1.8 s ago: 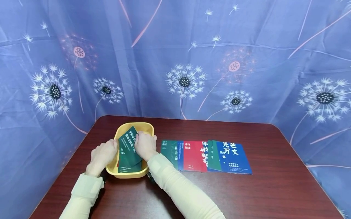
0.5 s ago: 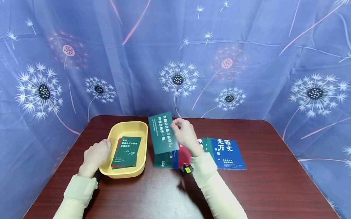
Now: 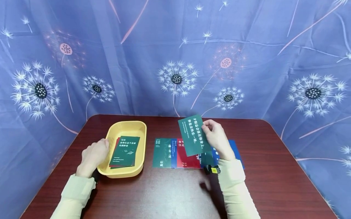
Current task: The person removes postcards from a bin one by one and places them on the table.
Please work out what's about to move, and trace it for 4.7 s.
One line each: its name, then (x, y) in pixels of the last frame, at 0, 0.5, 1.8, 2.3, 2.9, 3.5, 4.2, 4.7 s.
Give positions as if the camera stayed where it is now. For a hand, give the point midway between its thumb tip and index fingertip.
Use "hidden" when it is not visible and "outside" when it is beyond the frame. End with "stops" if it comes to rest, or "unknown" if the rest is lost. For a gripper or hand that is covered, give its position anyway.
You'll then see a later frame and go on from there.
green postcard with sideways lines of white text: (193, 135) (217, 139) (232, 152) (232, 153) stops
right hand: (204, 126) (226, 130) (244, 146) (246, 146) (248, 142) (236, 132) (199, 127) (153, 136)

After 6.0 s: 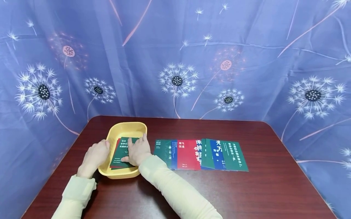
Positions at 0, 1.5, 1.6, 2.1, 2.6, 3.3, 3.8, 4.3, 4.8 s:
green postcard with small text and planet drawing: (124, 153) (124, 148) (124, 148) (123, 146) (122, 143) (149, 126) (189, 122) (213, 126) (230, 133)
right hand: (127, 149) (129, 147) (129, 146) (132, 146) (132, 142) (161, 124) (199, 121) (223, 126) (241, 134)

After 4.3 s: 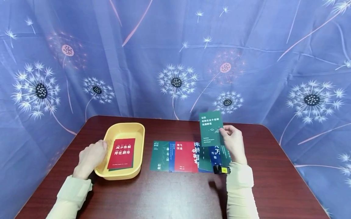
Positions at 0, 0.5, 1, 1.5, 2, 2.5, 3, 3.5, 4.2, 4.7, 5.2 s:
green postcard with small text and planet drawing: (212, 129) (228, 137) (240, 146) (237, 155) (235, 158) stops
right hand: (222, 129) (240, 136) (251, 146) (249, 156) (250, 160) (259, 153) (241, 140) (212, 136) (145, 145) (128, 145) (128, 146)

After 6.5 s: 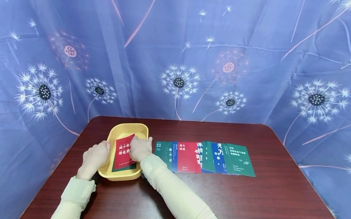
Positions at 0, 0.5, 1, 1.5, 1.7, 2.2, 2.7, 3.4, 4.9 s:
red postcard with two rows of white characters: (126, 151) (125, 149) (125, 149) (133, 140) (143, 136) (176, 132) (200, 132) (236, 139) (247, 160)
right hand: (135, 146) (134, 149) (134, 147) (141, 134) (152, 130) (186, 129) (209, 129) (246, 136) (259, 161)

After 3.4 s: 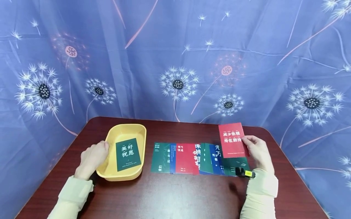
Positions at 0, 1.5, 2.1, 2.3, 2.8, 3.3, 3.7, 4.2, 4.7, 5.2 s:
red postcard with two rows of white characters: (234, 141) (245, 161) stops
right hand: (244, 138) (256, 162) (263, 158) (266, 156) (245, 137) (192, 133) (155, 138) (133, 152) (133, 149) (128, 152)

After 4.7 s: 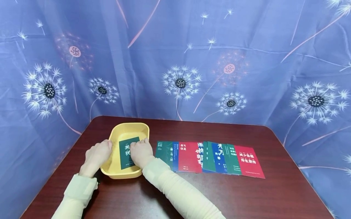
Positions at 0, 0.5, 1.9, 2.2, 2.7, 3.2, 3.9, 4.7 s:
green postcard with four large white characters: (131, 153) (129, 155) (126, 151) (128, 145) (156, 132) (189, 127) (208, 129) (241, 138)
right hand: (136, 148) (131, 151) (132, 148) (135, 143) (163, 132) (196, 128) (215, 130) (249, 137)

